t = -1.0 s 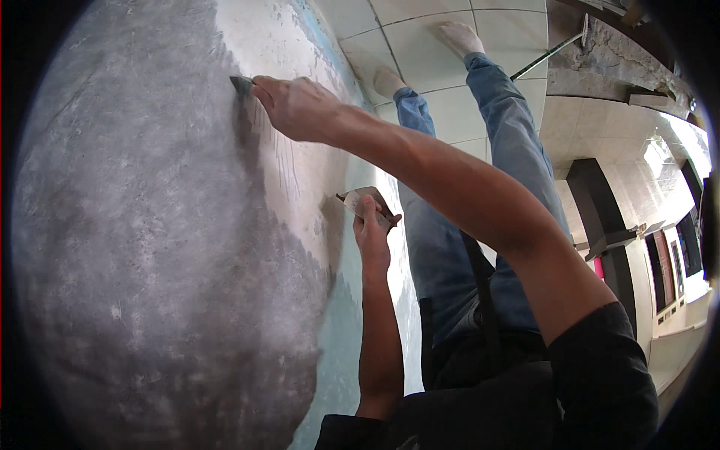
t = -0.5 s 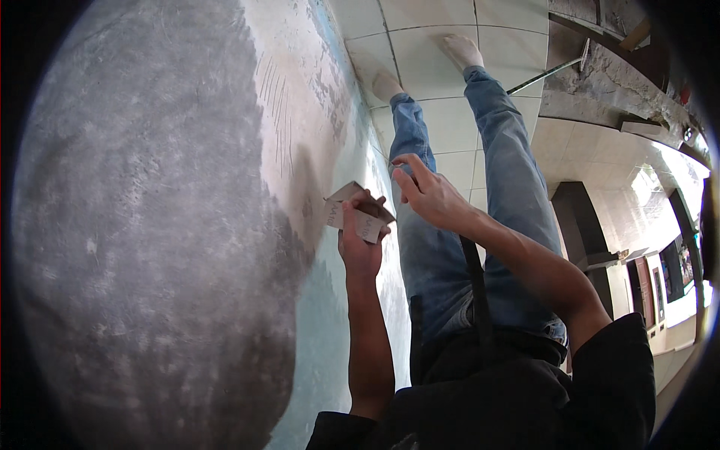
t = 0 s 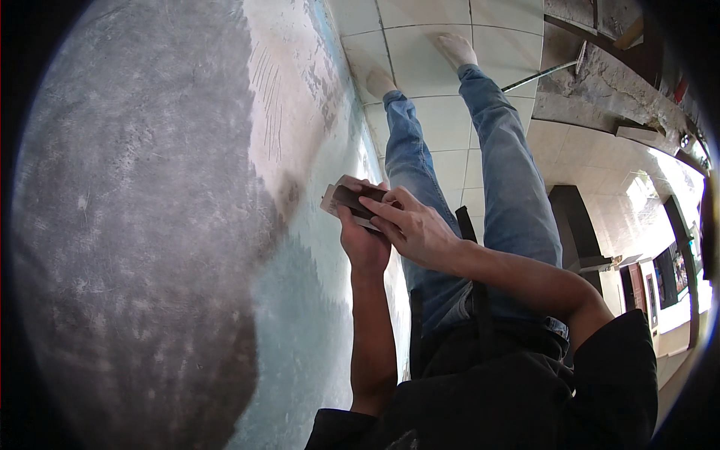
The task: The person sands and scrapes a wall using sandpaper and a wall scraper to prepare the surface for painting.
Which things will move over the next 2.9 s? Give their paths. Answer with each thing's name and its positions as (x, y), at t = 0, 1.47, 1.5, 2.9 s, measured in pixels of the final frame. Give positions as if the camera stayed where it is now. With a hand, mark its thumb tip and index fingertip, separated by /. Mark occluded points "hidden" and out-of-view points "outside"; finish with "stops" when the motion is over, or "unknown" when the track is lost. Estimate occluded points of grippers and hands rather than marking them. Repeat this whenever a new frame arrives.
metal wall scraper: (356, 202) (378, 259) (376, 261) (340, 220)
folded sandpaper sheet: (342, 199) (306, 151) (299, 153) (283, 162)
left hand: (339, 201)/(360, 182) (372, 227)/(375, 227) (373, 229)/(375, 227) (348, 218)/(358, 221)
right hand: (377, 227)/(366, 201) (301, 155)/(299, 141) (290, 161)/(292, 140) (267, 189)/(279, 159)

